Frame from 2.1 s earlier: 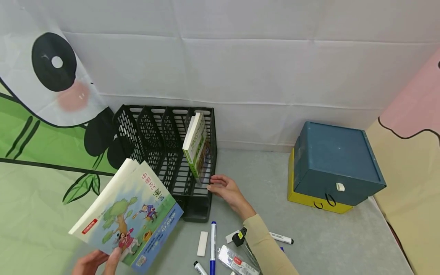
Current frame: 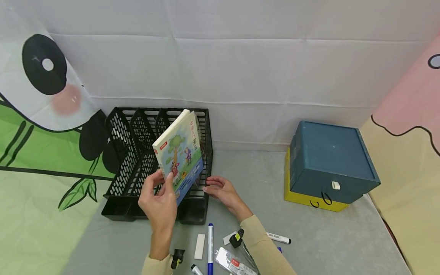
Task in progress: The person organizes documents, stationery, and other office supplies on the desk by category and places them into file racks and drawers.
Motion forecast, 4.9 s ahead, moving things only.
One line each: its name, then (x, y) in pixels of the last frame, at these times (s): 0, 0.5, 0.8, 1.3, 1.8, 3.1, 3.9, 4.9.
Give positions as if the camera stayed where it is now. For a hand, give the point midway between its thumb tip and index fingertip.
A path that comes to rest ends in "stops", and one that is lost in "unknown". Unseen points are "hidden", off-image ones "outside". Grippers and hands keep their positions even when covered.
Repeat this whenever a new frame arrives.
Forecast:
illustrated green and blue book: (180, 156) (188, 148) (191, 146) (196, 144) stops
left hand: (164, 171) (176, 162) (181, 160) (187, 161) (191, 163) (188, 169) (189, 167) (191, 169)
right hand: (200, 184) (200, 183) (200, 183) (200, 184) (201, 183) (200, 183) (200, 184) (212, 183)

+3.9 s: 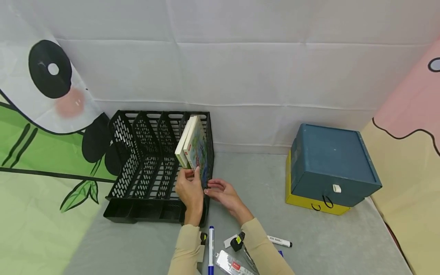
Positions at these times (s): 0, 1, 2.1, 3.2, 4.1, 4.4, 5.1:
left hand: (190, 169) (192, 171) (232, 161) (278, 162) (305, 165) stops
right hand: (201, 187) (212, 186) (253, 191) (307, 196) (326, 186) (326, 186) (331, 201)

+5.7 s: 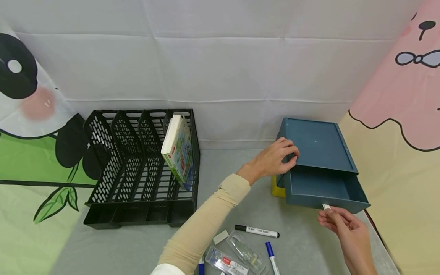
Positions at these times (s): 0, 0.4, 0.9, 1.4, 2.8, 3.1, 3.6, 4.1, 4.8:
left hand: (290, 159) (290, 159) (290, 159) (290, 159) (278, 165) (271, 176) (266, 209) (260, 238) (248, 254)
right hand: (318, 205) (318, 214) (321, 221) (341, 214) (355, 194) stops

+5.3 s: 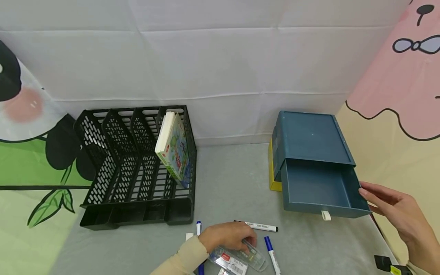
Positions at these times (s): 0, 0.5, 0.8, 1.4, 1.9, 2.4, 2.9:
clear case with green contents: (250, 251) (253, 250) (261, 245) (278, 240) (295, 227) (305, 202) (318, 190)
left hand: (244, 251) (248, 249) (256, 244) (274, 235) (289, 217) (298, 191) (308, 181)

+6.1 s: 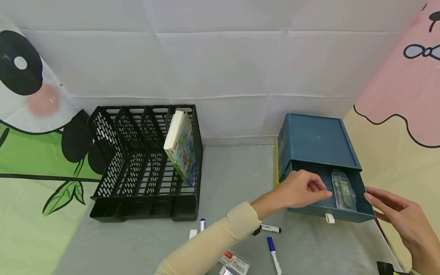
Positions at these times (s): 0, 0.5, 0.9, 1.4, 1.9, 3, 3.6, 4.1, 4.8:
clear case with red and white label: (233, 261) (233, 261) (233, 261) (233, 261) (233, 261) (232, 256) (234, 257) (237, 255) (259, 249)
left hand: (320, 196) (303, 210) (290, 225) (271, 238) (255, 246) (232, 263) (231, 262) (239, 254) (261, 241)

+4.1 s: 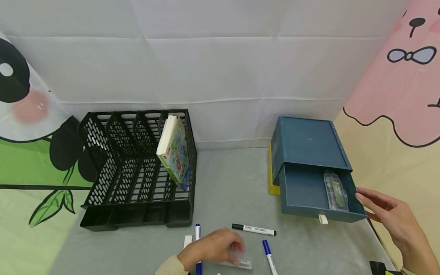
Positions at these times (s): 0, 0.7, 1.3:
clear case with red and white label: (232, 260) (254, 252) (274, 242)
left hand: (235, 258) (257, 244) (273, 228)

